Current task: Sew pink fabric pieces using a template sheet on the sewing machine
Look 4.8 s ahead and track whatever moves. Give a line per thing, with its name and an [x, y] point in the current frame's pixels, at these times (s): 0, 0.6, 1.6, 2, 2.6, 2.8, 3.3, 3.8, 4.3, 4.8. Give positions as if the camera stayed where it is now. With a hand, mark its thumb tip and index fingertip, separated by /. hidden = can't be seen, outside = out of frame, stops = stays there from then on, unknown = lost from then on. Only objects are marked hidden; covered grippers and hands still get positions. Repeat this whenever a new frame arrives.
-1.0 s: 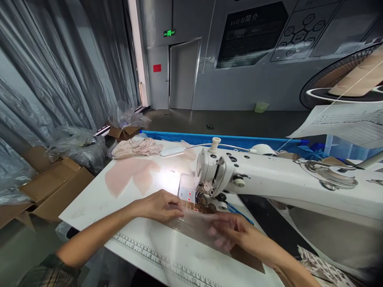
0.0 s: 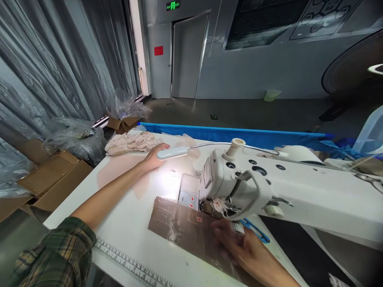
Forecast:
sheer pink fabric piece: [200, 239] [190, 239] [178, 224] [178, 223] [180, 226] [179, 227] [180, 227] [180, 227] stops
left hand: [172, 155]/[170, 150] [180, 223]/[178, 224] [175, 212]/[174, 192] [177, 208]/[172, 192] [175, 273]/[180, 264] [177, 275]/[177, 273] [175, 266]/[184, 268] [179, 264]/[182, 267] [177, 266]/[179, 272] [177, 268]/[179, 274]
right hand: [211, 228]/[209, 230] [204, 238]/[209, 236] [203, 233]/[191, 219] [207, 235]/[194, 224] [208, 235]/[195, 224] [207, 236]/[194, 224] [208, 237]/[193, 224] [211, 235]/[194, 223] [210, 233]/[196, 221] [215, 237]/[200, 227]

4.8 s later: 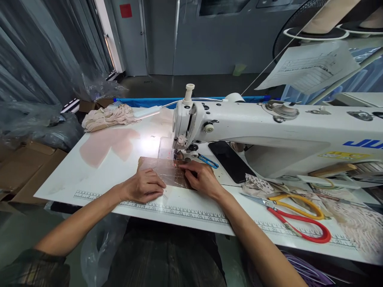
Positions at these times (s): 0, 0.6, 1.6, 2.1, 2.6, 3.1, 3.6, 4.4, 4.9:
sheer pink fabric piece: [163, 171] [167, 171] [167, 173] [166, 174] [166, 173] [169, 172] [170, 171] [171, 166] [170, 167]
left hand: [161, 192]/[162, 195] [166, 171]/[168, 170] [170, 164]/[174, 157] [172, 164]/[175, 157] [172, 163]/[173, 156] [172, 170]/[172, 166] [171, 169]/[169, 173] [171, 165]/[172, 169] [172, 168]/[168, 170]
right hand: [186, 170]/[176, 167] [183, 180]/[171, 179] [182, 175]/[171, 170] [183, 175]/[172, 171] [183, 175]/[172, 169] [181, 171]/[173, 163] [180, 169]/[172, 161] [188, 165]/[182, 165] [183, 171]/[175, 166]

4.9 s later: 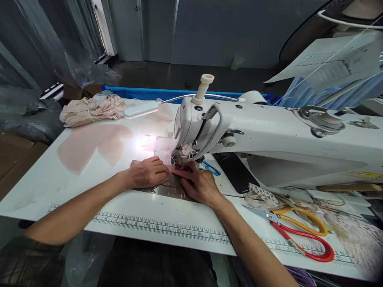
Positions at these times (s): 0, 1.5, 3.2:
sheer pink fabric piece: [166, 173] [168, 169] [162, 155]
left hand: [168, 176]/[164, 178] [169, 173]/[167, 176] [168, 168]/[168, 162]
right hand: [181, 177]/[172, 171] [182, 178]/[171, 171] [193, 160]/[189, 170]

